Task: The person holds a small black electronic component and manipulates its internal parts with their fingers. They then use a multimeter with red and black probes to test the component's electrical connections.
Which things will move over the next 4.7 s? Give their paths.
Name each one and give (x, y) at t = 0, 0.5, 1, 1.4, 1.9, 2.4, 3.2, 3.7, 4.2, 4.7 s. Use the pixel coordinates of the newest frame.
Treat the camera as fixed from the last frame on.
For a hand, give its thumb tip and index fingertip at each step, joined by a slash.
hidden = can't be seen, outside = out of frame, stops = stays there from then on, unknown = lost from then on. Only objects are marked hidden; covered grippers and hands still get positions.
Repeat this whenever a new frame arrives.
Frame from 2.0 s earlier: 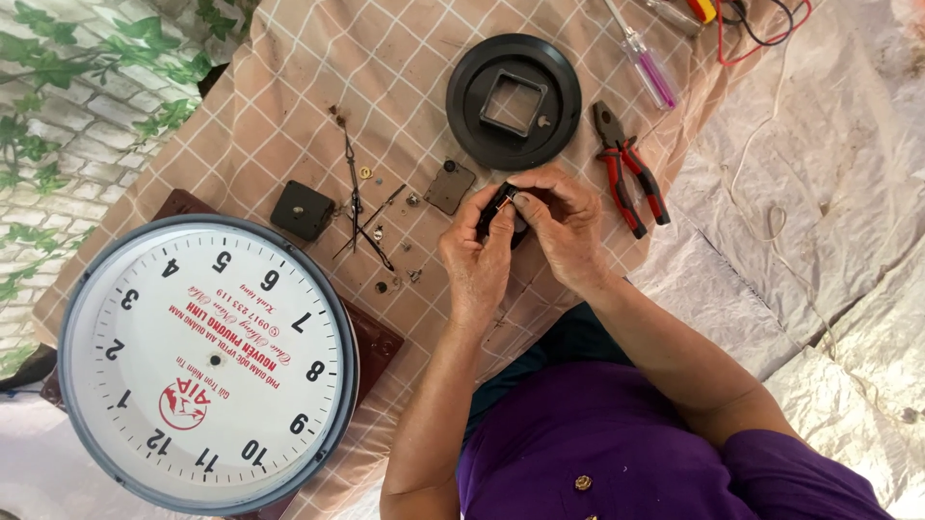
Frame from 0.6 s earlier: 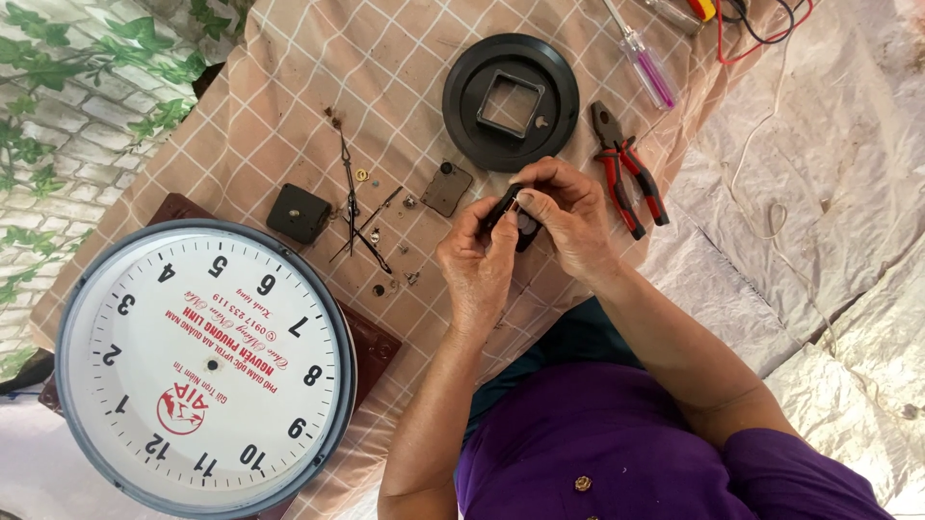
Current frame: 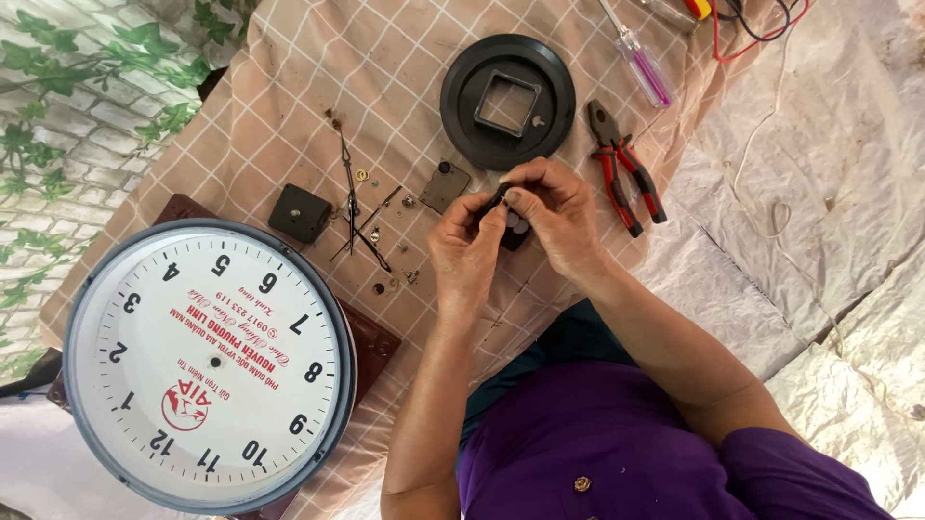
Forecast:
black clock movement with gears and coil: (506, 217) (501, 216) (497, 215) (493, 214) (486, 211) (489, 211) stops
left hand: (503, 201)/(504, 194) (494, 204)/(496, 197) (496, 202)/(496, 192) (489, 202)/(490, 194) (476, 200)/(479, 190) (477, 202)/(480, 190) (489, 204)/(485, 191) stops
right hand: (500, 188)/(502, 177) (500, 187)/(492, 178) (499, 194)/(498, 176) (507, 198)/(497, 189) (507, 199)/(494, 186) (507, 198)/(497, 185) (508, 221)/(514, 192) (519, 205)/(516, 194) (523, 199)/(514, 190) (508, 199)/(506, 188)

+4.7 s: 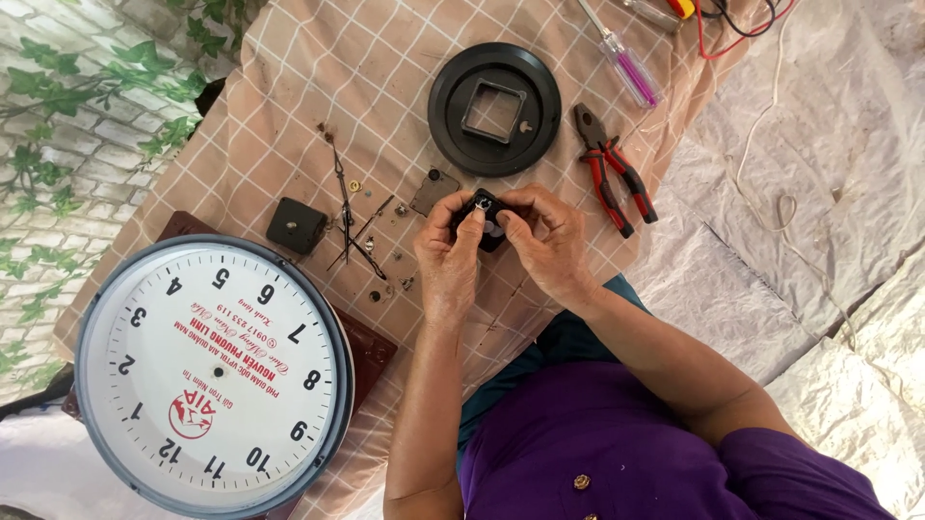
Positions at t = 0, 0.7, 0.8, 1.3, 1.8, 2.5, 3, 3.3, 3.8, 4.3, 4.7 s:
black clock movement with gears and coil: (484, 220) (482, 219) (483, 219) (485, 215) (505, 204) (505, 213) (500, 212) (497, 204) (484, 207) (477, 223) (464, 223)
left hand: (481, 206)/(479, 194) (477, 210)/(481, 196) (477, 210)/(481, 197) (454, 203)/(475, 191) (477, 213)/(486, 204) (500, 212)/(503, 211) (489, 214)/(496, 216) (491, 224)/(483, 189) (497, 218)/(479, 192) (478, 213)/(478, 209) (460, 213)/(465, 212)
right hand: (496, 206)/(493, 195) (488, 204)/(488, 195) (486, 205)/(488, 195) (484, 196)/(483, 188) (515, 182)/(509, 186) (517, 187)/(514, 192) (505, 190)/(505, 189) (508, 183)/(510, 177) (485, 190)/(491, 181) (479, 206)/(483, 200) (461, 205)/(465, 198)

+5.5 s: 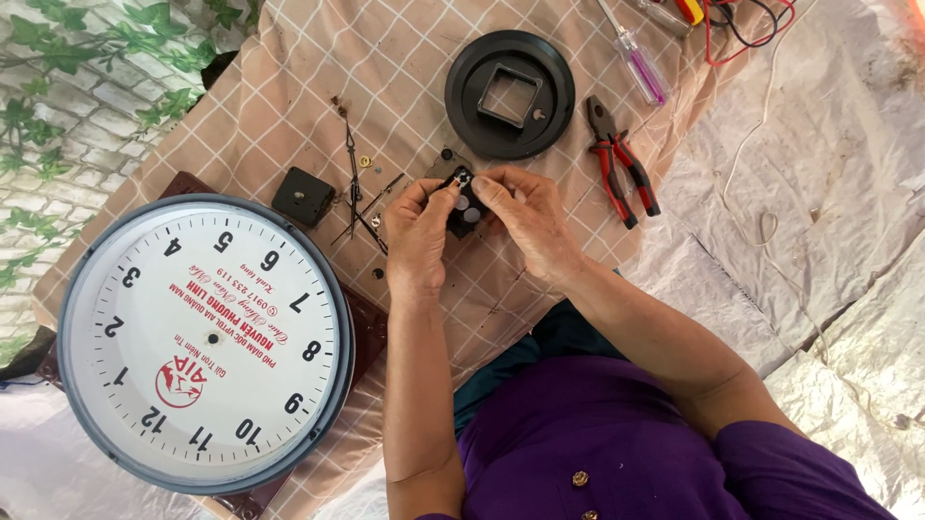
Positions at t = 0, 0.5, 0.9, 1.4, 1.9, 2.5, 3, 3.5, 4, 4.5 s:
black clock movement with gears and coil: (462, 204) (464, 199) (468, 200) (471, 200) (462, 208) (443, 240) (445, 242) (470, 243) (489, 235) (492, 221)
smoky translucent plastic cover plate: (444, 165) (444, 165) (444, 165) (444, 165) (444, 165) (444, 165) (439, 181) (485, 229) (505, 225) (511, 211)
left hand: (454, 189)/(457, 185) (450, 188)/(450, 187) (456, 189)/(455, 187) (471, 189)/(468, 187) (459, 193)/(462, 191) (432, 229)/(431, 227) (438, 234)/(439, 232) (464, 224)/(463, 221) (487, 214)/(487, 211) (487, 202)/(489, 202)
right hand: (469, 178)/(467, 182) (483, 169)/(464, 187) (493, 176)/(475, 188) (483, 191)/(481, 186) (478, 201)/(476, 197) (474, 190)/(460, 160) (458, 186)/(440, 167) (509, 226)/(472, 219) (538, 216)/(494, 202) (501, 232)/(504, 179)

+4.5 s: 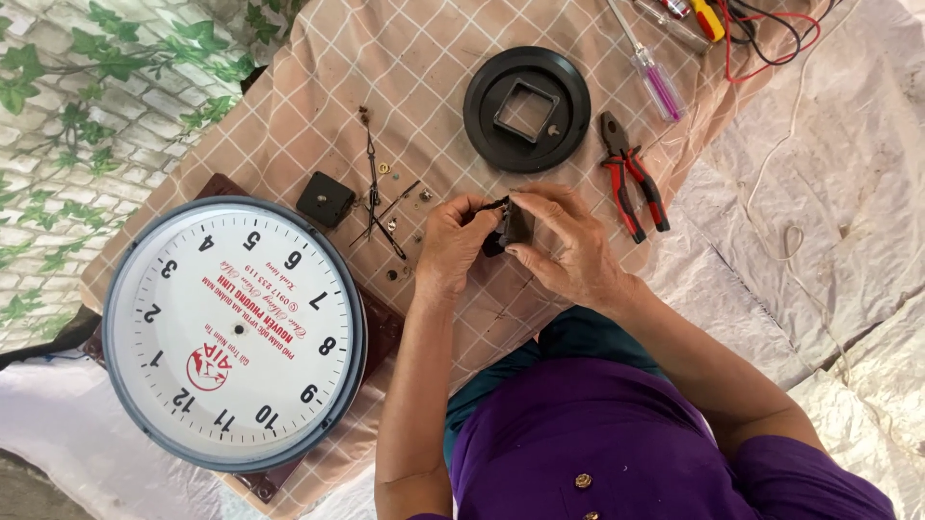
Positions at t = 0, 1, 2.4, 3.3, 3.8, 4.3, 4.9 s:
smoky translucent plastic cover plate: (517, 224) (514, 223) (501, 223) (504, 225) (500, 216) (502, 222) (513, 217)
left hand: (497, 212)/(498, 212) (499, 212)/(502, 211) (494, 213)/(499, 201) (507, 213)/(499, 200) (502, 217)/(497, 206) (515, 218)/(506, 202) (520, 222)/(510, 202)
right hand: (507, 244)/(511, 194) (516, 241)/(500, 198) (504, 237)/(484, 198) (506, 239)/(484, 194) (507, 228)/(502, 183) (518, 197)/(508, 186) (531, 201)/(525, 183)

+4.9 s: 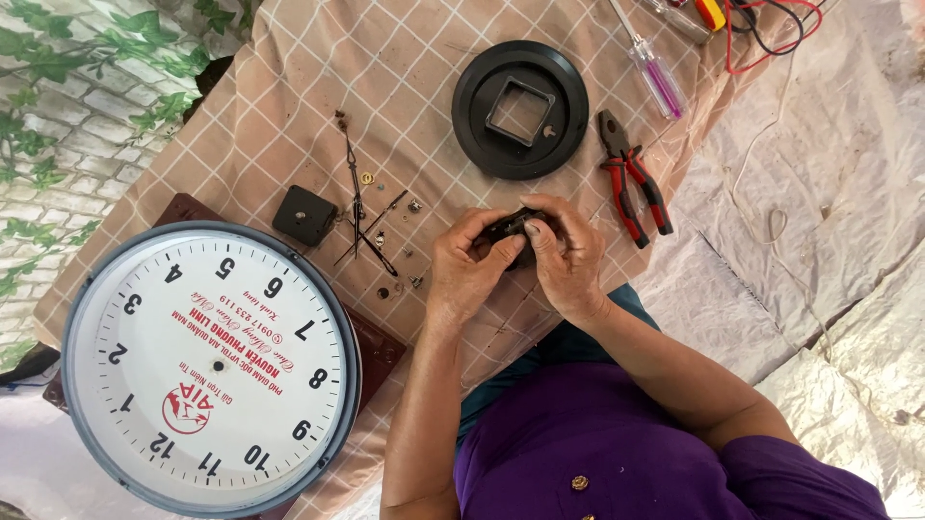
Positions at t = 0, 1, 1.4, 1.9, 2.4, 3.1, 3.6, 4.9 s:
left hand: (523, 237)/(510, 215) (520, 229)/(512, 217) (494, 220)/(490, 214) (509, 233)/(507, 227) (517, 242)/(503, 216) (488, 225)/(490, 212) (501, 227)/(497, 209) (524, 233)/(506, 198)
right hand: (535, 216)/(527, 195) (523, 206)/(518, 200) (541, 207)/(515, 190) (520, 238)/(515, 200) (521, 240)/(525, 210) (503, 253)/(527, 224) (510, 252)/(531, 224) (533, 229)/(528, 214)

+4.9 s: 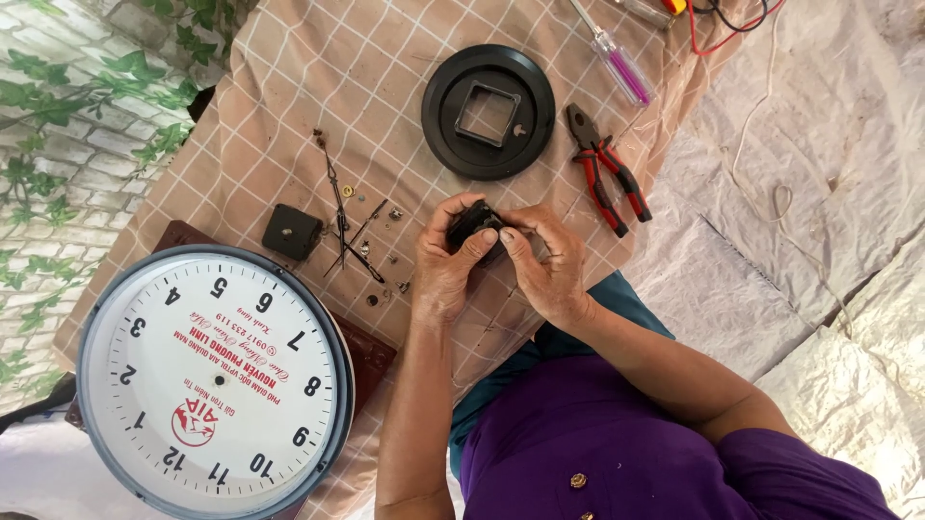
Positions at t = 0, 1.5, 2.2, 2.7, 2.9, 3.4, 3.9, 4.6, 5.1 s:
black clock movement with gears and coil: (476, 230) (477, 230) (476, 231) (476, 229) (477, 230) (493, 217) (500, 214) (500, 215) (517, 210)
smoky translucent plastic cover plate: (487, 238) (489, 234) (488, 234) (488, 233) (489, 233) (497, 226) (505, 223) (505, 224) (521, 219)
left hand: (498, 232)/(479, 199) (497, 229)/(480, 201) (496, 231)/(481, 204) (499, 229)/(479, 200) (500, 230)/(483, 202) (514, 233)/(479, 189) (513, 223)/(501, 206) (512, 228)/(500, 209) (533, 248)/(496, 196)
right hand: (504, 227)/(500, 213) (503, 219)/(496, 203) (507, 217)/(498, 203) (501, 213)/(491, 200) (503, 213)/(492, 203) (522, 203)/(507, 190) (533, 201)/(520, 189) (529, 203)/(514, 195) (538, 182)/(522, 193)

